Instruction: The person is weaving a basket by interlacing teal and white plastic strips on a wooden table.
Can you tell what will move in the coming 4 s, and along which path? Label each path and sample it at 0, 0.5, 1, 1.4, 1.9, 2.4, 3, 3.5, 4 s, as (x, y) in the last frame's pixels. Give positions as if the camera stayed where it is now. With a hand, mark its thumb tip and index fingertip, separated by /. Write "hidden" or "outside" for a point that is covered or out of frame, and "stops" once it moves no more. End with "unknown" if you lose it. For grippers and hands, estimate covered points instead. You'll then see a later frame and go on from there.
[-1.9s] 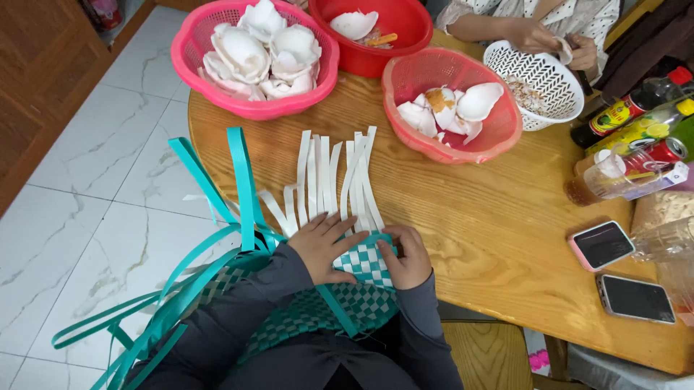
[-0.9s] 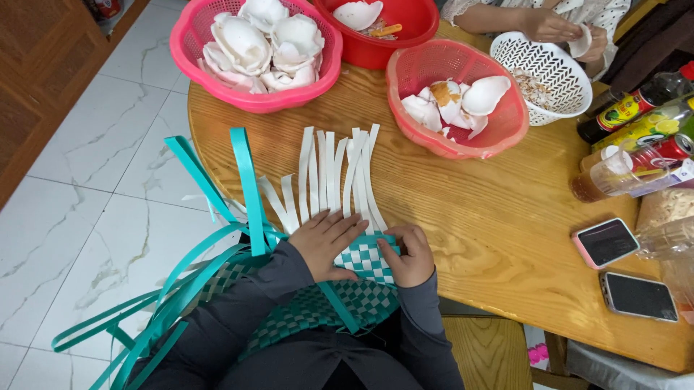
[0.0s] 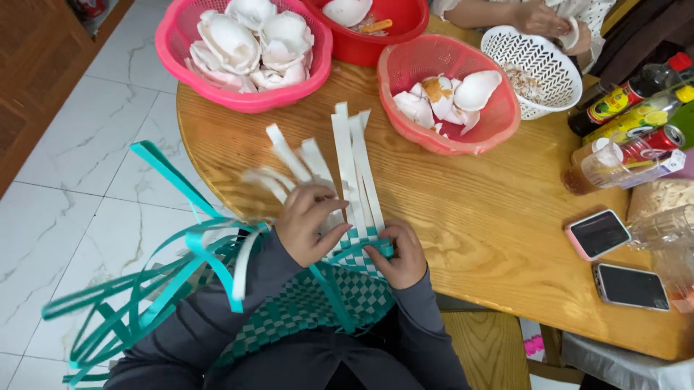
teal and white woven basket: (312, 284) (302, 286) (304, 294) (300, 287) (299, 292) (303, 290) (302, 292) (303, 292) (308, 294)
left hand: (351, 228)/(350, 204) (366, 250)/(356, 235) (361, 240)/(364, 241) (348, 217)/(343, 214) (369, 239)/(376, 211) (367, 216)/(366, 226) (377, 212)/(365, 208) (382, 228)/(366, 221) (347, 239)/(345, 214)
right hand: (367, 245)/(380, 237) (352, 270)/(368, 260) (371, 253)/(363, 236) (371, 245)/(362, 237) (371, 237)/(361, 238) (367, 235)/(366, 231) (373, 232)/(365, 232) (360, 226)/(371, 244) (370, 227)/(376, 241)

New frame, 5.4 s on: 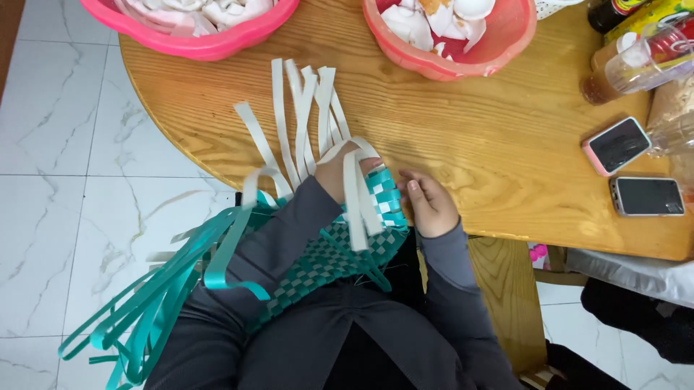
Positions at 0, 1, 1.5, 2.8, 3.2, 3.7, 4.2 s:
left hand: (384, 156)/(368, 160) (373, 155)/(360, 154) (385, 161)/(369, 154) (375, 154)/(362, 154) (345, 160)/(334, 134) (362, 203)/(363, 184) (358, 203)/(358, 182)
right hand: (416, 182)/(403, 172) (381, 198)/(393, 197) (379, 180)/(383, 161) (370, 173)/(376, 171) (370, 173)/(375, 171) (364, 172)/(375, 172) (342, 200)/(365, 194)

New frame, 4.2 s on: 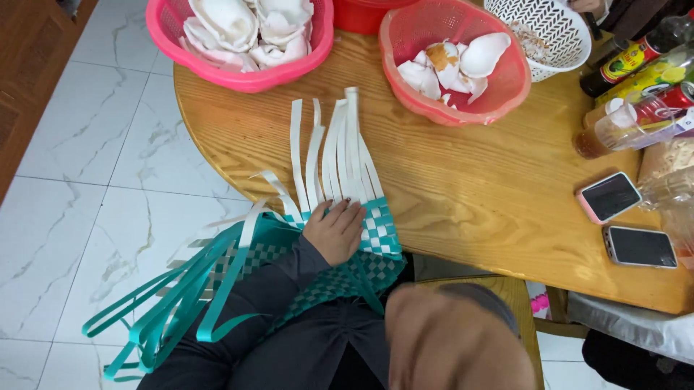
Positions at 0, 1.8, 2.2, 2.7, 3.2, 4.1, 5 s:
teal and white woven basket: (320, 269) (321, 264) (315, 258) (327, 246) (328, 251) stops
right hand: (349, 225)/(371, 221) (376, 347)/(393, 325) (354, 232)/(354, 206) stops

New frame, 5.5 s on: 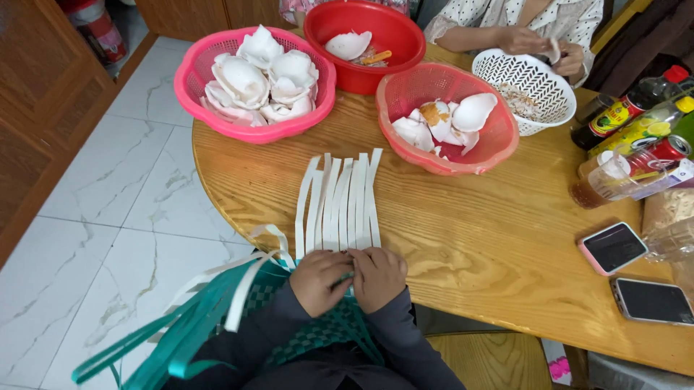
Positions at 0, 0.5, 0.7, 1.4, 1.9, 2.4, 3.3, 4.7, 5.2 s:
teal and white woven basket: (317, 312) (308, 315) (307, 317) (306, 314) (305, 312) (305, 320) (304, 316) (308, 315) (309, 313)
left hand: (352, 279)/(356, 271) (341, 270)/(342, 265) (337, 274)/(336, 274) (332, 268)/(330, 272) (365, 253)/(359, 245) (373, 257)/(372, 251) (365, 224)/(363, 222) (348, 264)/(345, 254) (347, 266)/(336, 261)
right hand: (357, 262)/(351, 252) (366, 271)/(372, 253) (368, 282)/(378, 257) (372, 269)/(373, 257) (369, 264)/(370, 257) (366, 264)/(370, 256) (365, 249)/(370, 242) (359, 251)/(365, 253) (359, 251)/(364, 253)

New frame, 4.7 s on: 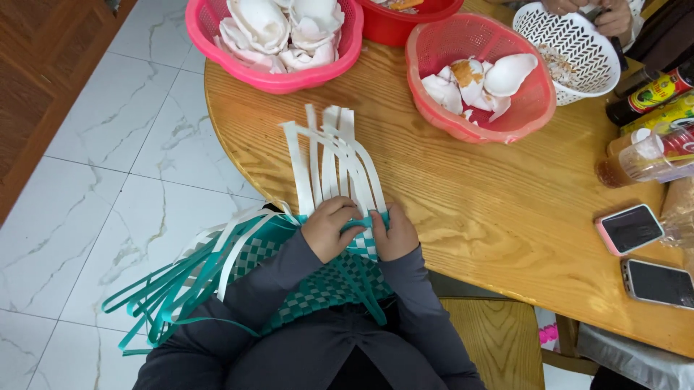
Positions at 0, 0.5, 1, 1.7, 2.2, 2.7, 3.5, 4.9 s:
left hand: (363, 225)/(362, 214) (362, 227)/(351, 221) (350, 213)/(338, 218) (339, 222)/(330, 231) (348, 248)/(341, 244) (380, 207)/(392, 208) (369, 208)/(389, 214) (371, 198)/(389, 200)
right hand: (374, 212)/(380, 215) (374, 213)/(379, 215) (375, 212)/(379, 214) (377, 214)/(380, 215) (389, 215)/(397, 215) (411, 211)/(428, 197) (400, 209)/(392, 206) (417, 204)/(406, 211)

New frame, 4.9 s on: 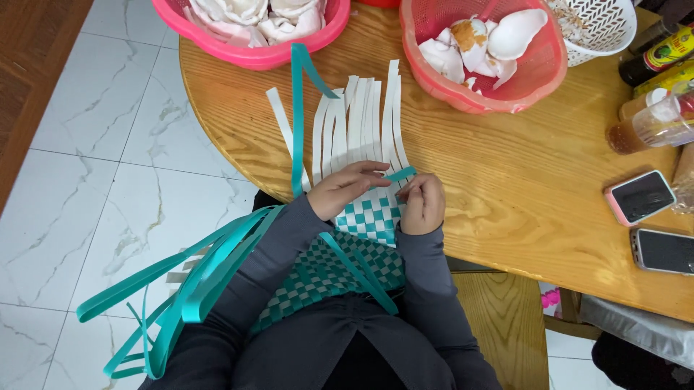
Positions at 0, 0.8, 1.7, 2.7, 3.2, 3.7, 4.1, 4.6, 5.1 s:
teal and white woven basket: (325, 258) (335, 255) (338, 246) (330, 251) (327, 251) (323, 249) (325, 250) (327, 254) (321, 257)
left hand: (369, 181)/(389, 182) (375, 184)/(386, 170) (397, 169)/(391, 169) (394, 197)/(395, 187) (388, 199)/(390, 186) (385, 201)/(390, 188) (391, 194)/(390, 189) (387, 208)/(372, 195) (377, 207)/(362, 200)
right hand: (420, 184)/(408, 192) (437, 200)/(463, 186) (402, 205)/(420, 193) (399, 205)/(409, 190) (398, 205)/(406, 198) (400, 205)/(407, 194) stops

